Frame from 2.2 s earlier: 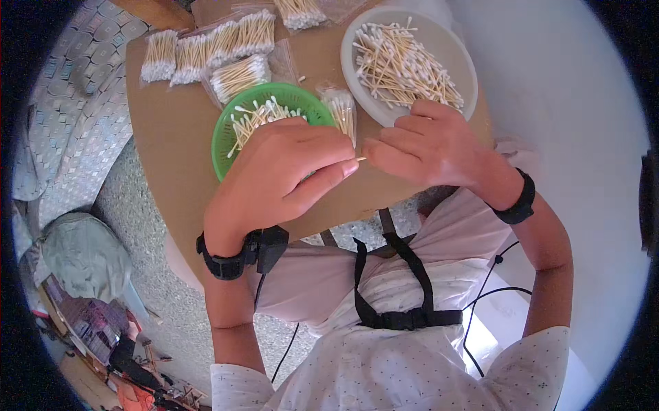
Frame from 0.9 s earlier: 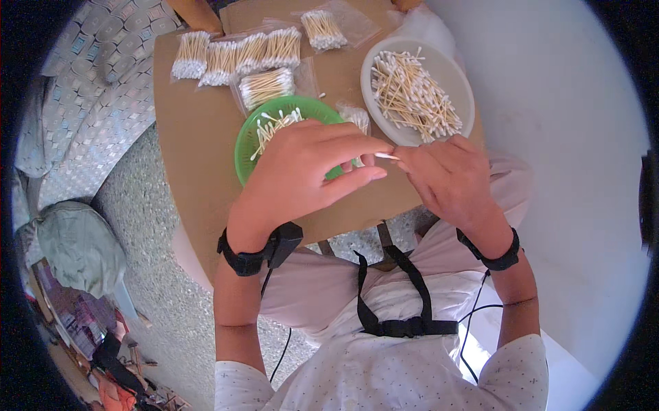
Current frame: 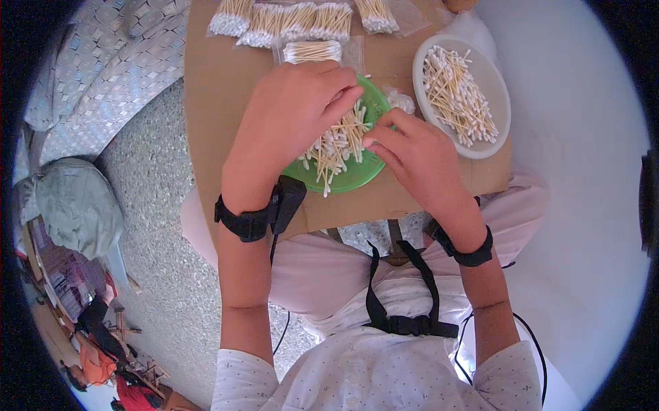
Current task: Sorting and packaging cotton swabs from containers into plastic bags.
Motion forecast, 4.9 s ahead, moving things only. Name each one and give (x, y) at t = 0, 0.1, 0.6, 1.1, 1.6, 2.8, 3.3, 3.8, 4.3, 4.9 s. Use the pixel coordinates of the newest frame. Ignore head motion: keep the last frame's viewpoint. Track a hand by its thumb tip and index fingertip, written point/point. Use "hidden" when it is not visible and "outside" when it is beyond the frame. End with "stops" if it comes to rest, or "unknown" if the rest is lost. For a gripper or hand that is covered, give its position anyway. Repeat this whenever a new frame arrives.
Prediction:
green plastic basket: (334, 134) (334, 134) (338, 143) (342, 146) (347, 147) (347, 147) (347, 147) (347, 150) (340, 145) (343, 150)
wooden cotton swab: hidden hidden hidden hidden (419, 114) (410, 100) (432, 104) (377, 177) (331, 207) (339, 191)
left hand: (358, 96)/(343, 89) (356, 95)/(342, 88) (359, 98)/(345, 92) (357, 100)/(344, 94) (397, 138)/(389, 128) unknown
right hand: (379, 155)/(373, 142) (374, 155)/(372, 145) (378, 150)/(377, 147) (378, 148)/(375, 139) (424, 103)/(416, 93) (438, 114)/(442, 106) (460, 128)/(464, 121) (408, 181)/(412, 169) (363, 210)/(368, 203) (369, 202)/(372, 194)

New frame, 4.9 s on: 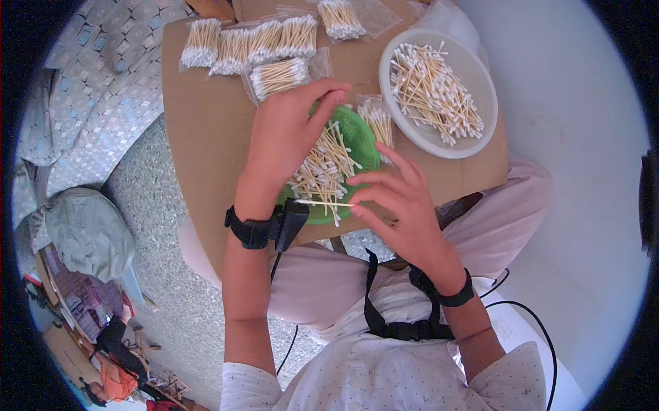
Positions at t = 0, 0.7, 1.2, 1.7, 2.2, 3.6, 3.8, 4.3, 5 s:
green plastic basket: (323, 163) (315, 165) (315, 165) (315, 165) (315, 165) (306, 158) stops
wooden cotton swab: (324, 203) (363, 154) (361, 144) (322, 140) (341, 144) hidden hidden hidden hidden
left hand: (339, 98)/(343, 87) (379, 170)/(380, 161) (374, 150)/(379, 140) (313, 127)/(330, 111) (347, 153)/(355, 139) (307, 100)/(308, 93) (307, 99)/(308, 93) (331, 117)/(334, 108) (320, 108)/(319, 99)
right hand: (355, 212)/(358, 204) (386, 176)/(395, 167) (375, 170)/(372, 170) (410, 183)/(403, 186) (385, 107)/(383, 96) (341, 151)/(344, 141) (341, 154)/(344, 147) (350, 168)/(357, 157) (342, 177)/(346, 153)

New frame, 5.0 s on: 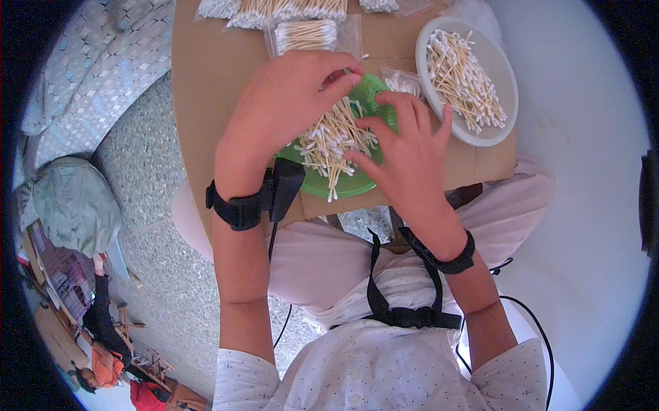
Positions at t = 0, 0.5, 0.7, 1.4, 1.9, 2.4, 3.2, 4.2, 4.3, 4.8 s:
wooden cotton swab: hidden hidden hidden hidden hidden hidden hidden (403, 111) (403, 112) (379, 93)
left hand: (351, 81)/(348, 71) (347, 80)/(344, 70) (347, 77)/(342, 69) (345, 76)/(340, 66) (346, 78)/(339, 67) (347, 79)/(340, 68) (346, 79)/(337, 65) (383, 116)/(380, 105) (385, 118)/(381, 104) (363, 97)/(356, 88)
right hand: (360, 155)/(367, 131) (378, 138)/(379, 120) (372, 146)/(369, 124) (365, 143)/(368, 136) (383, 136)/(384, 127) (381, 148)/(379, 124) (400, 136)/(402, 126) (421, 128)/(424, 118) (423, 128)/(424, 116) (463, 125)/(467, 116)

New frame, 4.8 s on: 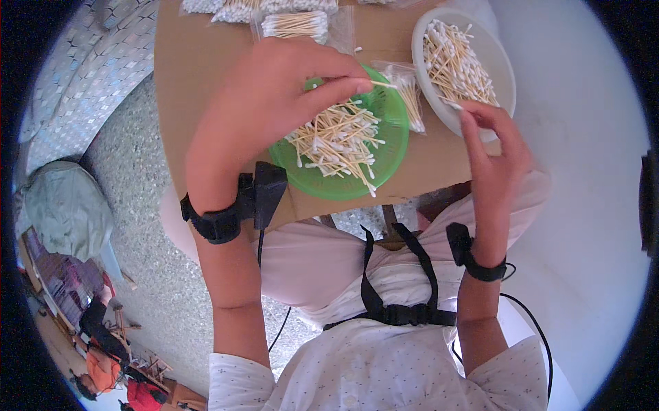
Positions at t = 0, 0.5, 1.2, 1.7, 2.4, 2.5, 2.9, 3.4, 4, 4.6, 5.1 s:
green plastic basket: (340, 133) (340, 133) (338, 129) (341, 128) (339, 128) (339, 128) (339, 128) (340, 127) (337, 163) (337, 159) (340, 154)
wooden cotton swab: (375, 82) (362, 93) hidden hidden hidden hidden hidden hidden hidden hidden hidden
wooden cotton swab: hidden hidden hidden hidden (360, 90) (375, 87) (416, 106) (450, 129) (418, 124) (378, 141) (395, 142)
left hand: (358, 87)/(351, 78) (351, 96)/(345, 87) (331, 80)/(334, 70) (319, 86)/(323, 74) (345, 88)/(339, 77) (342, 83)/(336, 74) (363, 73)/(354, 62) (346, 56)/(342, 52) (343, 72)/(339, 60) (346, 74)/(362, 48) (377, 95)/(374, 81)
right hand: (463, 117)/(467, 107) (394, 71)/(395, 59) (402, 73)/(396, 62) (389, 92)/(398, 82) (369, 100)/(375, 94) (386, 99)/(391, 93) (414, 115)/(421, 111) (456, 118)/(446, 118) (419, 125)/(418, 121) (367, 146)/(373, 140) (396, 142)/(407, 134)

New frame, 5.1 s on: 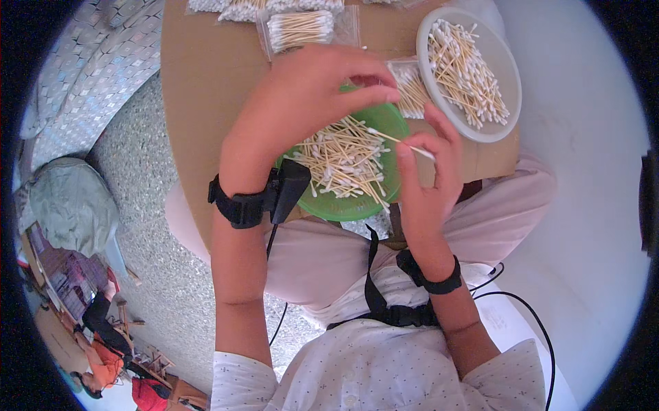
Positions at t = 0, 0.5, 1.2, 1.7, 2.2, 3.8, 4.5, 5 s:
green plastic basket: (345, 156) (345, 156) (345, 156) (345, 156) (346, 157) (329, 117) (314, 109) (327, 113)
white plastic bowl: (470, 74) (470, 74) (470, 74) (470, 74) (470, 74) (438, 55) (410, 37) (424, 41)
wooden cotton swab: (401, 143) (434, 121) (409, 111) (389, 54) hidden hidden hidden hidden
left hand: (382, 96)/(379, 82) (393, 115)/(386, 105) (384, 106)/(376, 96) (351, 55)/(348, 45) (348, 108)/(356, 97) (344, 58)/(338, 40) (334, 55)/(334, 48) (361, 74)/(359, 71)
right hand: (401, 143)/(412, 135) (437, 131)/(434, 121) (432, 134)/(427, 125) (482, 134)/(466, 132) (411, 135)/(410, 120) (396, 68)/(410, 20) (372, 38)/(382, 5) (379, 44)/(390, 11)

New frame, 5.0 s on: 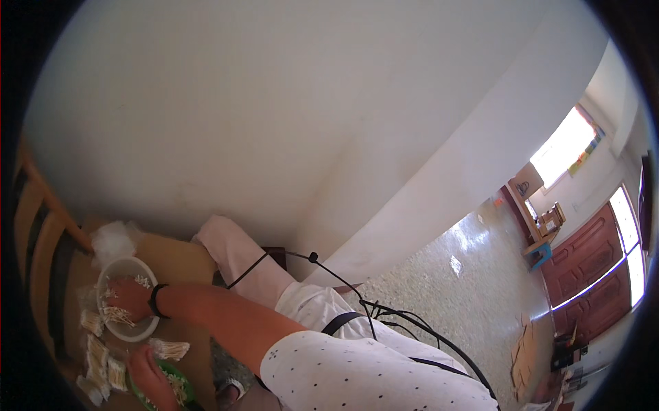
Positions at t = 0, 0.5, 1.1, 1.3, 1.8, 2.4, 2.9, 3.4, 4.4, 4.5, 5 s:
white plastic bowl: (129, 299) (132, 303) (136, 286) (127, 291) (118, 300) (137, 282) (141, 268) (138, 267) (135, 263) (135, 263) (135, 277)
left hand: (145, 357)/(145, 355) (175, 361)/(166, 354) (169, 335)/(163, 328) (166, 340)/(158, 328) (170, 346)/(164, 334) (169, 342)/(151, 324) (160, 328)/(148, 317) (155, 315)/(140, 314) (157, 306)/(148, 304) (156, 308)/(148, 307) (148, 304)/(135, 305)
right hand: (133, 325)/(111, 307) (134, 330)/(109, 311) (125, 316)/(103, 293) (122, 321)/(102, 298) (134, 313)/(108, 294) (144, 299)/(122, 280) (141, 255)/(138, 250) (132, 246)/(128, 240) (138, 262)/(136, 253) (138, 265)/(138, 259) (131, 252)/(131, 240)

